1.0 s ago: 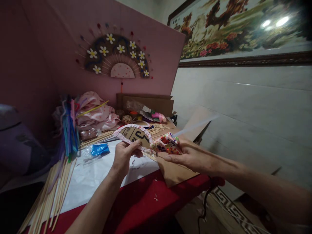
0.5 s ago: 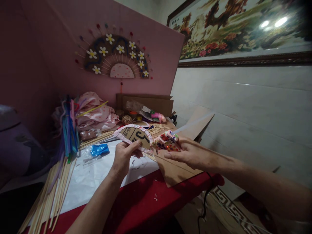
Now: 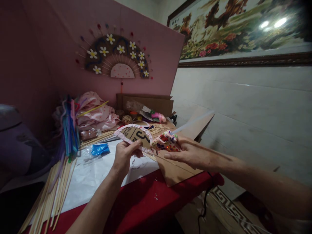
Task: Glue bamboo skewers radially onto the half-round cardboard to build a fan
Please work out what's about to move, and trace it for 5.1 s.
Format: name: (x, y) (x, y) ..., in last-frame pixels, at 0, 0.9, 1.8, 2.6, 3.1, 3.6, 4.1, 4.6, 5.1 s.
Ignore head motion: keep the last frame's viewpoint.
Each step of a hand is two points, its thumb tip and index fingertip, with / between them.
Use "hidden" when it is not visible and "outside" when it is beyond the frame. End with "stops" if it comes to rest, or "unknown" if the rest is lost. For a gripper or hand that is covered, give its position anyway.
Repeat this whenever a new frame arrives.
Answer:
half-round cardboard with pink trim: (135, 135) (133, 134) (133, 135) (133, 135) (132, 136) (132, 136) (128, 136) (122, 134) (115, 131)
floral hot glue gun: hidden hidden hidden (168, 140) (171, 138) (178, 124) (176, 140) (173, 142) (178, 147)
left hand: (141, 141)/(141, 146) (139, 140)/(139, 146) (139, 140)/(139, 145) (139, 140)/(139, 146) (138, 140)/(137, 146) (137, 140)/(136, 145) (131, 139)/(130, 141) (126, 136)/(125, 137) (118, 135)/(116, 136)
right hand: (163, 153)/(159, 152) (162, 153)/(155, 149) (162, 153)/(154, 148) (166, 149)/(169, 154) (166, 148)/(169, 152) (173, 133)/(174, 134) (178, 143)/(176, 134) (176, 145)/(174, 133) (148, 151)/(146, 150)

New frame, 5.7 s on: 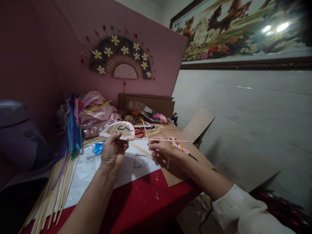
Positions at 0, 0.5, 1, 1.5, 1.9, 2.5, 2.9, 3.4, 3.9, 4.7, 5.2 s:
half-round cardboard with pink trim: (119, 131) (124, 132) (124, 132) (124, 132) (126, 133) (129, 134) stops
long bamboo skewer: (146, 132) (158, 128) (158, 138) (172, 136) (172, 142) (167, 145) (168, 146) (168, 145) (167, 144) (162, 143) (164, 143)
left hand: (122, 134)/(120, 134) (127, 134)/(127, 132) (127, 134)/(127, 132) (127, 134)/(127, 134) (130, 135)/(130, 136) (134, 136)/(134, 137) stops
right hand: (149, 147)/(149, 147) (158, 138)/(156, 130) (161, 130)/(158, 135) (154, 138)/(154, 139) (158, 142)/(159, 142) (155, 145)/(155, 143) (156, 146)/(155, 145) (156, 145)/(155, 144) (155, 145)/(154, 144) stops

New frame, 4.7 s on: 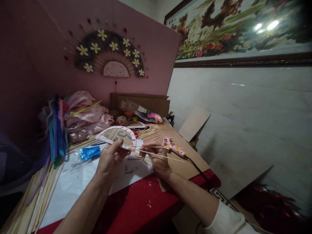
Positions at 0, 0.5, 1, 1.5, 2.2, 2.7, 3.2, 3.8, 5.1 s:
right hand: (144, 148)/(145, 146) (145, 147)/(145, 146) (145, 147)/(145, 146) (144, 148)/(144, 146) (143, 148)/(144, 145) (143, 149)/(144, 146) (144, 148)/(144, 147) (143, 147)/(142, 140) (145, 147)/(144, 146)

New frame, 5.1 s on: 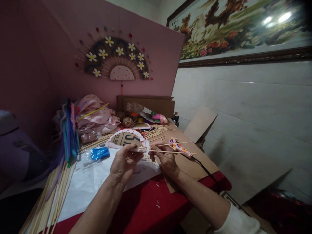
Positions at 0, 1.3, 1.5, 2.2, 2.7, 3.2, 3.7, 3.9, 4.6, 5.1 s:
left hand: (135, 145)/(135, 146) (142, 145)/(138, 143) (143, 146)/(139, 143) (143, 146)/(139, 144) (138, 144)/(137, 145) (142, 145)/(142, 145) (143, 147)/(142, 147) (142, 146)/(140, 145) (142, 145)/(139, 145) (140, 146)/(138, 143)
right hand: (153, 148)/(151, 147) (149, 151)/(147, 148) (152, 151)/(149, 147) (153, 149)/(151, 148) (152, 149)/(151, 148) (153, 149)/(152, 148) (153, 150)/(151, 149) (151, 152)/(149, 150) (150, 153)/(148, 155) (150, 152)/(149, 148)

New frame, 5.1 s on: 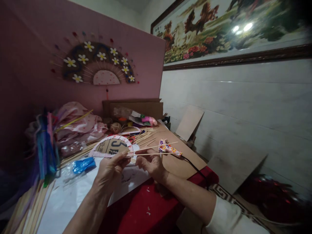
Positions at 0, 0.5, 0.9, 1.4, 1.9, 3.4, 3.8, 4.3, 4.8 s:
half-round cardboard with pink trim: (113, 146) (112, 146) (114, 148) (113, 148) (114, 148) (111, 147) (102, 147) (95, 147) (98, 148)
long bamboo skewer: (153, 147) (151, 146) (154, 147) (153, 147) (154, 147) (152, 146) (143, 139) (135, 134) (139, 138)
short bamboo offcut: hidden hidden hidden hidden hidden hidden hidden (148, 160) (147, 171)
left hand: (127, 153)/(124, 150) (125, 153)/(122, 149) (127, 154)/(124, 150) (127, 154)/(124, 151) (127, 154)/(126, 152) (126, 152)/(123, 150) (116, 151)/(114, 147) (109, 149)/(106, 147) (113, 151)/(112, 148)
right hand: (137, 158)/(136, 154) (138, 155)/(136, 153) (144, 150)/(142, 149) (144, 148)/(142, 151) (143, 148)/(142, 150) (133, 159)/(134, 164) (139, 152)/(141, 156) (158, 138)/(158, 142) (142, 149)/(144, 151)

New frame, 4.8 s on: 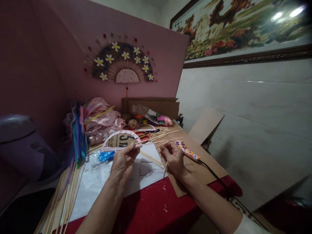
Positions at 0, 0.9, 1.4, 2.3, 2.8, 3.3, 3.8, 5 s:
long bamboo skewer: (158, 136) (156, 133) (156, 131) stops
short bamboo offcut: (166, 169) (165, 153) (163, 145) (158, 130) (156, 121) (156, 121) (157, 120) hidden
right hand: (161, 146)/(163, 149) (168, 134)/(168, 137) (165, 123)/(165, 127) (169, 103)/(168, 106) (170, 91)/(169, 95) (167, 87)/(167, 92) (162, 84)/(164, 90) (170, 140)/(167, 141)

